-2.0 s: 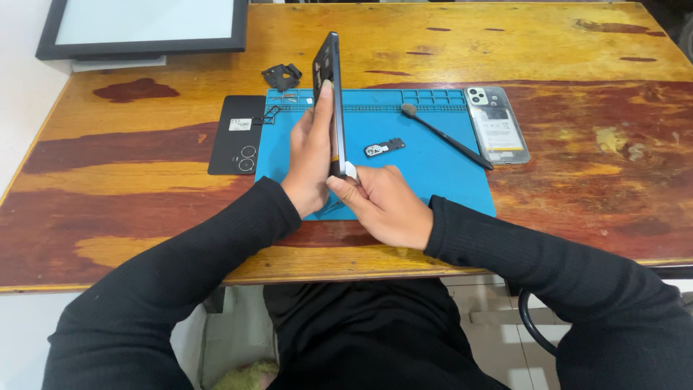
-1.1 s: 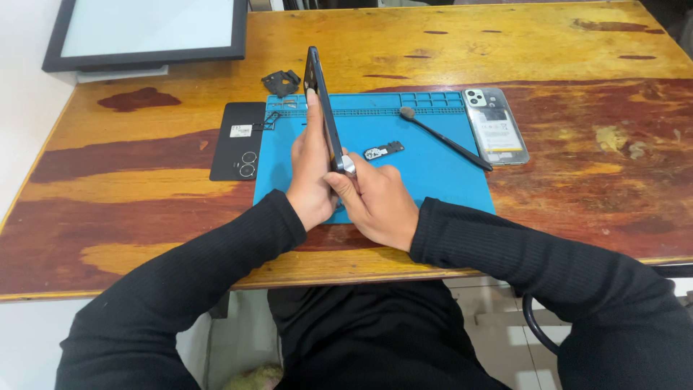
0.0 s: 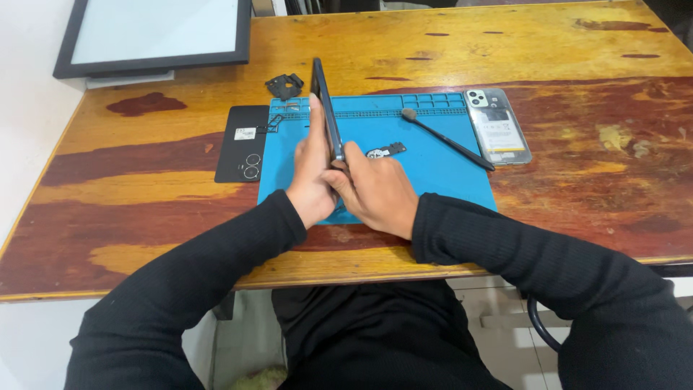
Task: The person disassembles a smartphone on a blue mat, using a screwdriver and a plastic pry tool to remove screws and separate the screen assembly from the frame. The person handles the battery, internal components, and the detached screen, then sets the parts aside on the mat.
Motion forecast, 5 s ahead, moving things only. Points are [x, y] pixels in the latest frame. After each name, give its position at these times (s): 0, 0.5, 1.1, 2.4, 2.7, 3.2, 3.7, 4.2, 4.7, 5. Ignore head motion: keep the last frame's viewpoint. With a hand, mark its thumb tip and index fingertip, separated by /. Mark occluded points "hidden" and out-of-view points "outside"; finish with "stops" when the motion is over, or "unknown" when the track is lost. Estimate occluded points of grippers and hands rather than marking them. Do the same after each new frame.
black smartphone with exposed battery: [327, 110] [320, 99] [282, 98] [322, 132] [307, 125] [298, 120] [302, 118] [309, 121] [305, 119] [299, 115]
thin metal pry tool: hidden hidden [392, 162] [371, 163] [367, 156] [364, 153] [365, 147] [367, 164] [364, 158] [355, 158]
silver precision screwdriver: hidden [361, 193] [371, 183] hidden hidden hidden hidden hidden hidden hidden
left hand: [310, 100]/[334, 136] [311, 88]/[318, 78] [273, 76]/[290, 73] [338, 102]/[328, 124] [289, 90]/[312, 106] [267, 82]/[302, 98] [271, 85]/[308, 98] [277, 87]/[321, 98] [269, 83]/[316, 95] [260, 81]/[307, 93]
right hand: [324, 177]/[345, 165] [368, 139]/[375, 144] [381, 190]/[387, 174] [366, 174]/[362, 161] [360, 165]/[355, 150] [360, 161]/[356, 149] [360, 154]/[358, 132] [357, 172]/[367, 166] [354, 167]/[359, 160] [356, 165]/[351, 148]

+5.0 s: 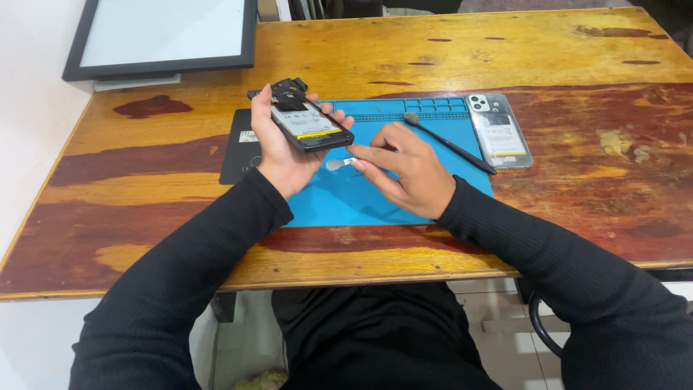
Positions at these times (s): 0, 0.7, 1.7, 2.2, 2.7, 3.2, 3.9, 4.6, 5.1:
black smartphone with exposed battery: [302, 119] [305, 122] [315, 128] [323, 137] [320, 135] [305, 125] [296, 117] [304, 122] [296, 117]
thin metal pry tool: [357, 161] [363, 161] [357, 171] [357, 174] [357, 173] [358, 171] [360, 160] [363, 154] [365, 148]
left hand: [265, 86]/[311, 97] [266, 86]/[314, 99] [283, 90]/[328, 109] [289, 101]/[327, 118] [285, 104]/[324, 116] [272, 96]/[307, 102] [283, 84]/[304, 101] [301, 85]/[318, 108] [291, 80]/[297, 88]
right hand: [358, 168]/[353, 151] [358, 166]/[378, 173] [355, 175]/[377, 180] [354, 180]/[379, 189] [351, 177]/[381, 192] [351, 170]/[382, 189] [357, 160]/[378, 175] [360, 155]/[378, 175] [364, 149]/[376, 169]

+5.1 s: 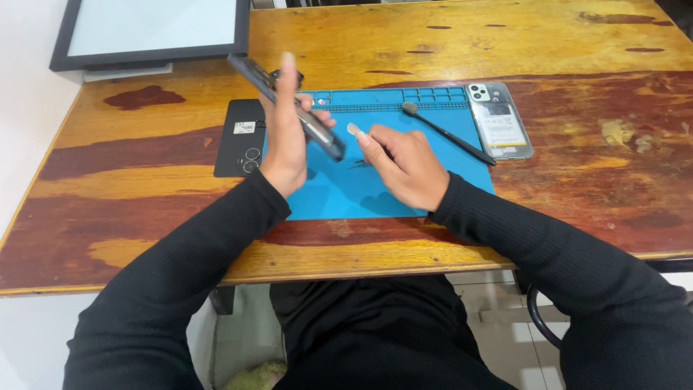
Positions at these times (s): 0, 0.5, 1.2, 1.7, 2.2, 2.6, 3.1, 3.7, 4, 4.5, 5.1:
black smartphone with exposed battery: [290, 107] [288, 96] [286, 90] [292, 90] [291, 92] [286, 90] [295, 93] [319, 113] [301, 101] [307, 107] [304, 102]
thin metal pry tool: [363, 139] [351, 157] [354, 151] [358, 151] [358, 156] [361, 139] [369, 139] [370, 129] [364, 155] [360, 158] [362, 136]
left hand: [284, 68]/[292, 76] [259, 64]/[281, 81] [255, 63]/[275, 78] [278, 64]/[280, 68] [276, 66]/[300, 64] [238, 71]/[298, 84] [315, 91]/[316, 78] [342, 103]/[338, 101] [310, 82]/[316, 81] [318, 90]/[323, 90] [310, 83]/[317, 83]
right hand: [362, 139]/[374, 161] [351, 159]/[355, 166] [352, 158]/[357, 165] [355, 155]/[368, 166] [353, 162]/[370, 174] [360, 146]/[371, 157] [366, 138]/[381, 145] [370, 134]/[376, 141] [350, 166]/[351, 159] [355, 175]/[355, 168] [358, 144]/[361, 144]

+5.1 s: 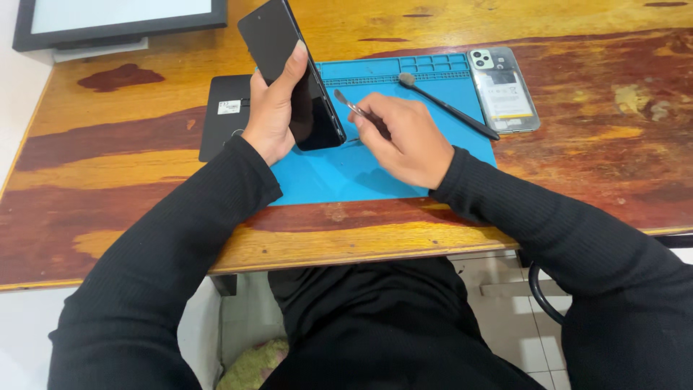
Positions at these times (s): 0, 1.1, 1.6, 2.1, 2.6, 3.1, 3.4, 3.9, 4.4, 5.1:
black smartphone with exposed battery: [293, 76] [304, 89] [303, 88] [300, 84] [295, 81] [297, 84] [294, 86] [287, 81] stops
thin metal pry tool: [358, 112] [362, 104] [357, 121] [344, 113] [354, 115] [354, 125] [346, 128] [352, 125] [349, 126] [343, 127]
left hand: [299, 54]/[307, 53] [292, 51]/[302, 48] [294, 49]/[311, 50] [304, 58]/[310, 62] [290, 47]/[305, 52] [294, 53]/[307, 62] [287, 57]/[298, 63] [277, 56]/[293, 55] [272, 52]/[290, 53] [281, 62]/[292, 60]
right hand: [354, 120]/[358, 120] [362, 113]/[361, 108] [352, 129]/[353, 117] [356, 128]/[341, 104] [357, 126]/[357, 111] [351, 133]/[358, 121] [344, 145]/[356, 136] [352, 135]/[367, 135] [349, 134]/[362, 129] [347, 138]/[357, 135]

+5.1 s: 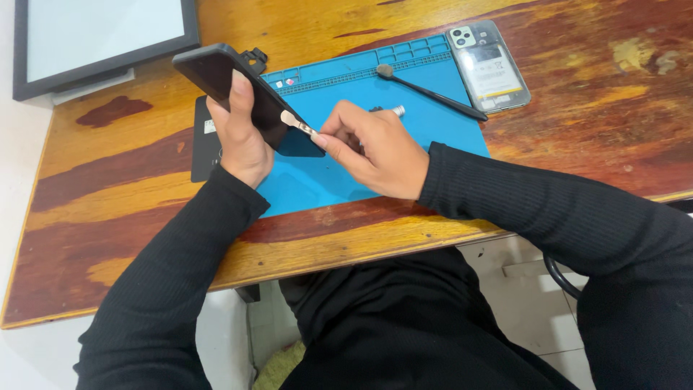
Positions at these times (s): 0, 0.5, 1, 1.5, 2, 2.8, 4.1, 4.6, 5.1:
black smartphone with exposed battery: [253, 100] [261, 105] [263, 106] [269, 107] [268, 108] [259, 105] [264, 92] [281, 115] [288, 123]
thin metal pry tool: [314, 134] [317, 135] [314, 134] [316, 133] [317, 133] [316, 138] [336, 121] [335, 137] [334, 144]
left hand: [239, 80]/[256, 72] [253, 87]/[262, 83] [258, 89]/[267, 82] [263, 90]/[271, 84] [261, 89]/[267, 77] [243, 85]/[260, 87] [253, 60]/[270, 67] [277, 85]/[289, 93] [298, 115]/[293, 100]
right hand: [320, 145]/[330, 140] [320, 140]/[324, 158] [321, 136]/[336, 165] [320, 136]/[334, 164] [320, 137]/[335, 164] [319, 143]/[335, 166] [327, 126]/[326, 120] [324, 146]/[322, 128] [325, 155]/[325, 132]

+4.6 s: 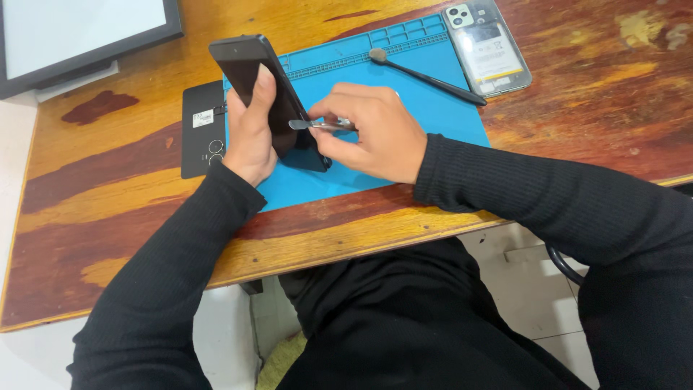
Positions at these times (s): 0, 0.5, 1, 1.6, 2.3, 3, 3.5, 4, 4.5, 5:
black smartphone with exposed battery: [272, 103] [279, 111] [283, 114] [290, 114] [269, 110] [264, 99] [258, 98] [275, 97] [251, 106] [259, 139]
thin metal pry tool: [328, 126] [327, 134] [330, 126] [336, 113] [326, 127] [325, 129] [343, 79] [387, 38] [387, 23] [379, 26]
black plastic phone frame: hidden hidden hidden hidden [290, 99] [280, 84] [289, 70] [319, 27] [322, 14] [318, 17]
left hand: [265, 71]/[279, 79] [289, 103]/[285, 86] [305, 115]/[281, 77] [315, 111]/[314, 102] [271, 89]/[264, 50] [265, 72]/[267, 52] [238, 63]/[289, 59] [240, 56]/[279, 61] [210, 41]/[226, 52] [244, 74]/[255, 83]
right hand: [317, 136]/[314, 116] [318, 146]/[317, 120] [322, 133]/[319, 113] [326, 117]/[338, 112] [307, 139]/[310, 124] [315, 147]/[322, 140] [337, 104]/[345, 103] [366, 50]/[371, 53] [373, 40]/[382, 47] [370, 41]/[380, 49]

